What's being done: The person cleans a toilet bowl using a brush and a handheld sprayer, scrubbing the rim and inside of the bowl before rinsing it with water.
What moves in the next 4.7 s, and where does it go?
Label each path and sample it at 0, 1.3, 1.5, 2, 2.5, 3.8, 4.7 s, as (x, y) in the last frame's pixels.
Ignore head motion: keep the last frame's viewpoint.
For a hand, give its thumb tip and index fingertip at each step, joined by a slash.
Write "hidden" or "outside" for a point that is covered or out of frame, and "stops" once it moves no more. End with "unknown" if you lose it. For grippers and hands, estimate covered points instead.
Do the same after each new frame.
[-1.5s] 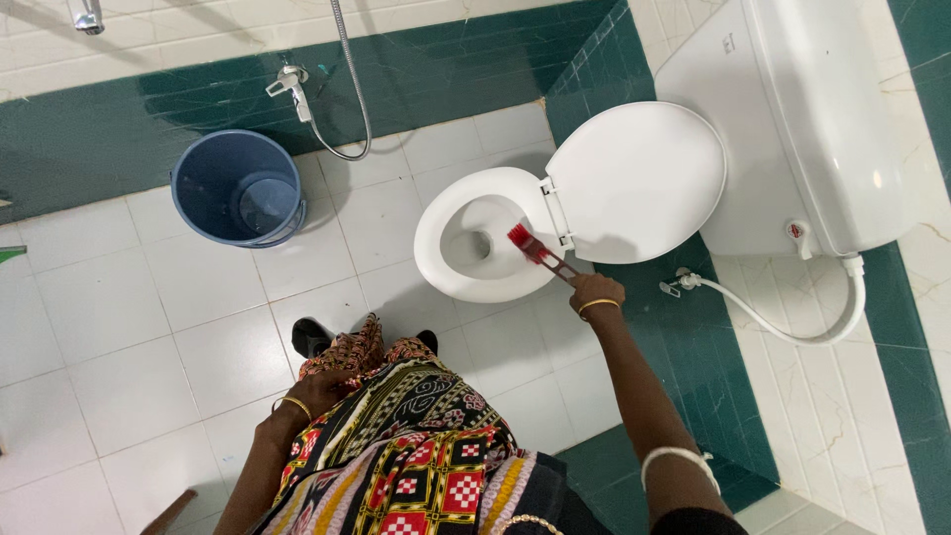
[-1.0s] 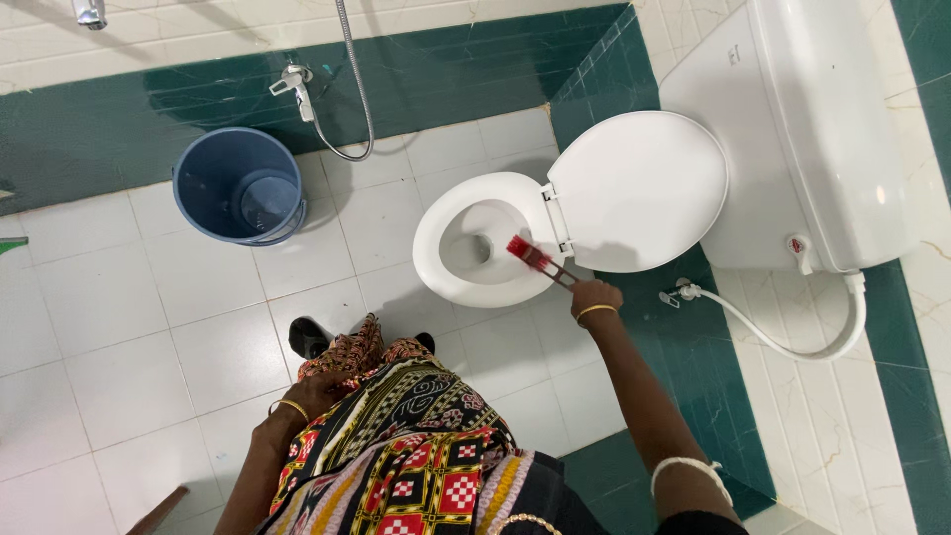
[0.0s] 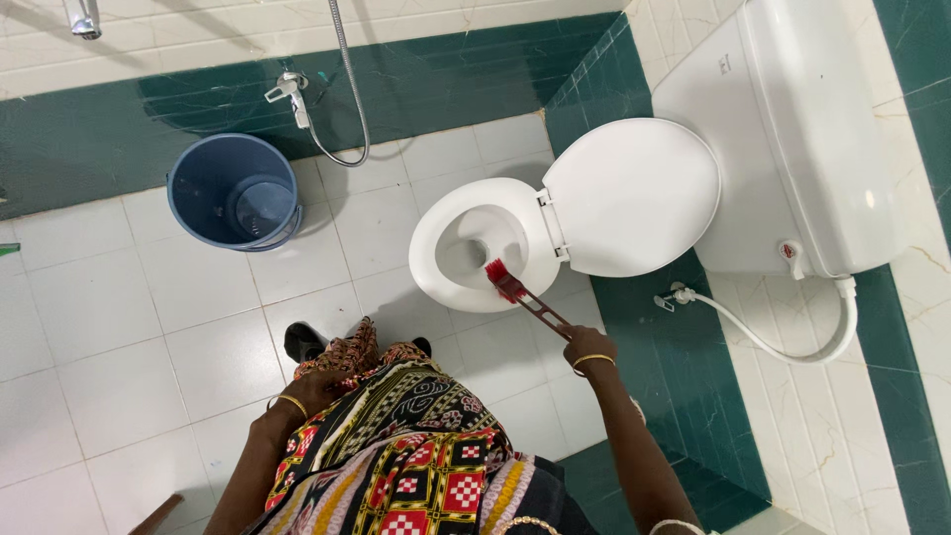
red toilet brush: (532, 303) (474, 254) (523, 243) (470, 268) (499, 243) (484, 291) (522, 294)
right hand: (577, 342)/(561, 325) (481, 271)/(473, 279) (524, 248)/(520, 250) (481, 295)/(473, 293) (506, 263)/(501, 266) (509, 326)/(509, 323) (547, 324)/(551, 321)

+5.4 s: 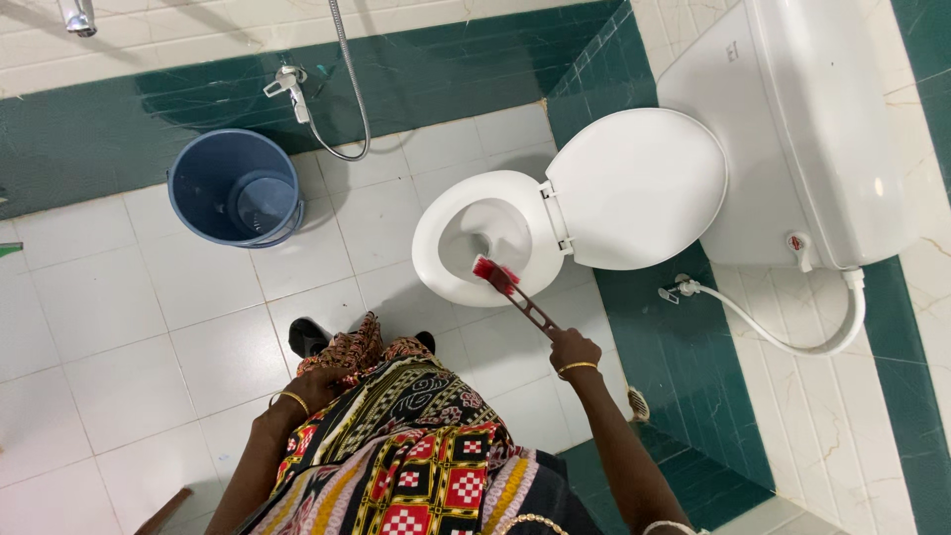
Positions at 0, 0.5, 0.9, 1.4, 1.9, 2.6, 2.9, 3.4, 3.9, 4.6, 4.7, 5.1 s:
red toilet brush: (520, 300) (544, 237) (554, 281) (545, 277) (491, 239) (562, 265) (557, 279) (546, 247) (462, 260) (534, 225) (520, 224) (449, 274)
right hand: (557, 344)/(550, 331) (587, 276)/(582, 267) (581, 331)/(584, 309) (541, 330)/(557, 319) (507, 292)/(517, 273) (558, 311)/(569, 300) (547, 325)/(560, 315) (532, 290)/(547, 280) (477, 318)/(486, 296) (529, 264)/(542, 256) (522, 267)/(534, 257) (469, 331)/(477, 310)

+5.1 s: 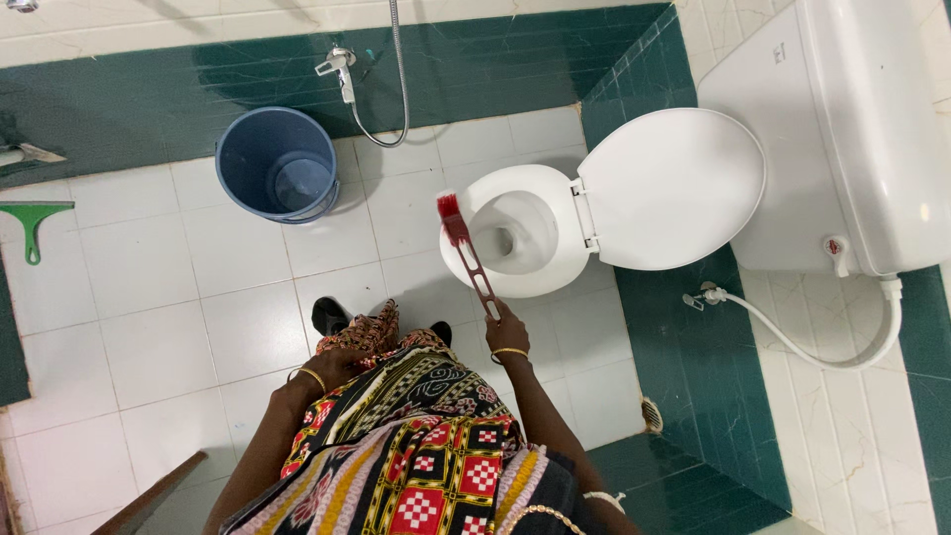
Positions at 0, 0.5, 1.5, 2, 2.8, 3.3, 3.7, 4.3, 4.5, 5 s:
red toilet brush: (471, 260) (477, 265) (561, 332) (525, 327) (456, 306) (474, 320) (455, 303) (489, 312) (483, 312) (494, 312)
left hand: (366, 370)/(370, 361) (366, 379)/(371, 368) (365, 380)/(370, 373) (352, 361)/(365, 352) (298, 376)/(312, 365) (282, 375)/(298, 362) (284, 370)/(298, 361) (280, 368)/(296, 358) (280, 369)/(298, 355) (285, 377)/(294, 374)
right hand: (487, 318)/(497, 298) (491, 324)/(501, 304) (568, 399)/(582, 381) (518, 397)/(534, 381) (448, 376)/(464, 359) (454, 381)/(470, 368) (445, 370)/(459, 355) (469, 371)/(485, 361) (466, 376)/(484, 365) (473, 371)/(489, 362)

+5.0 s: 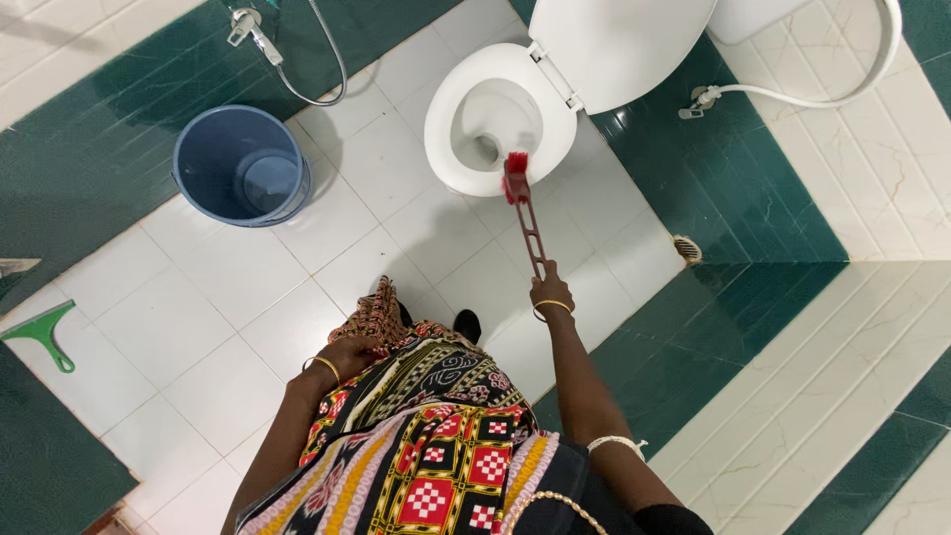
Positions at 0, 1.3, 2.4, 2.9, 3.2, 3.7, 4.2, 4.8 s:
red toilet brush: (528, 220) (565, 199) (568, 217) (577, 171) (548, 185) (546, 135) (536, 108) (569, 73)
left hand: (378, 357)/(383, 354) (415, 402)/(415, 389) (406, 366)/(407, 356) (350, 315)/(354, 307) (333, 299)/(341, 290) (334, 271)/(341, 262) (340, 231)/(343, 231) (342, 208)/(348, 202)
right hand: (535, 280)/(544, 266) (570, 256)/(576, 244) (564, 269)/(577, 260) (558, 214)/(572, 214) (528, 230)/(543, 227) (527, 179)/(541, 175) (523, 162)/(537, 153) (584, 130)/(594, 107)

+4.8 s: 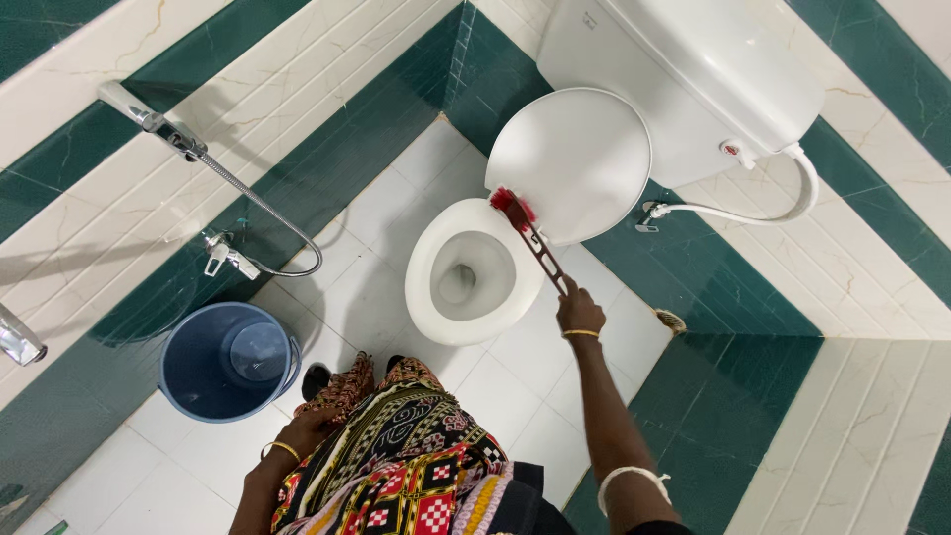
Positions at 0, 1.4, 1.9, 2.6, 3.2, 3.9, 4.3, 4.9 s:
red toilet brush: (536, 245) (622, 241) (587, 218) (535, 210) (556, 262) (602, 243) (653, 202) (574, 290)
right hand: (560, 295)/(566, 274) (645, 318)/(656, 295) (630, 276)/(628, 256) (571, 253)/(568, 233) (581, 308)/(586, 291) (645, 289)/(643, 276) (694, 293)/(700, 274) (606, 337)/(605, 325)

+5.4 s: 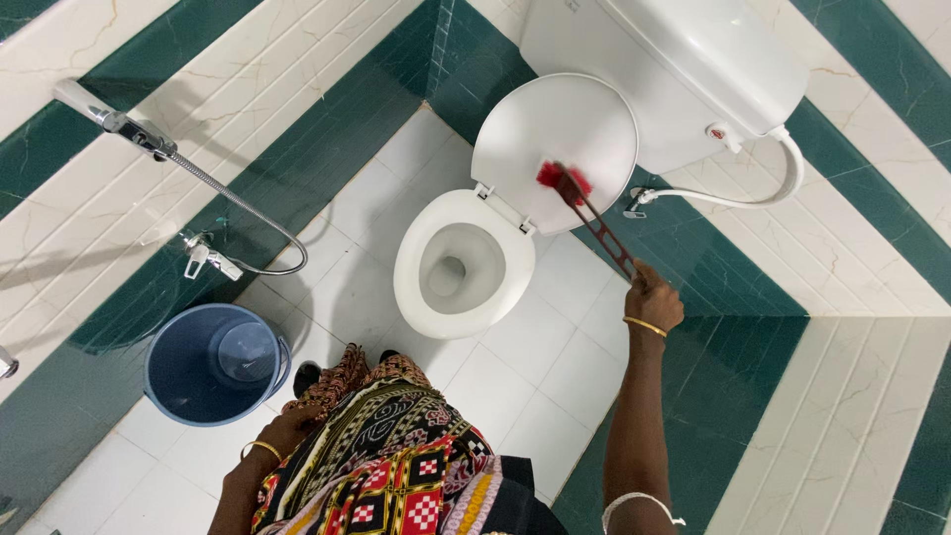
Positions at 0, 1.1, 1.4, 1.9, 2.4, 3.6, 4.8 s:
red toilet brush: (594, 223) (568, 266) (548, 272) (592, 303) (624, 250) (569, 296) (639, 243)
white toilet lid: (556, 153) (556, 153) (556, 153) (556, 153) (556, 153) (545, 170) (552, 155)
right hand: (637, 275)/(636, 264) (588, 329)/(595, 321) (569, 326)/(575, 320) (601, 356)/(593, 354) (621, 302)/(624, 299) (553, 347)/(556, 343) (652, 292)/(661, 283)

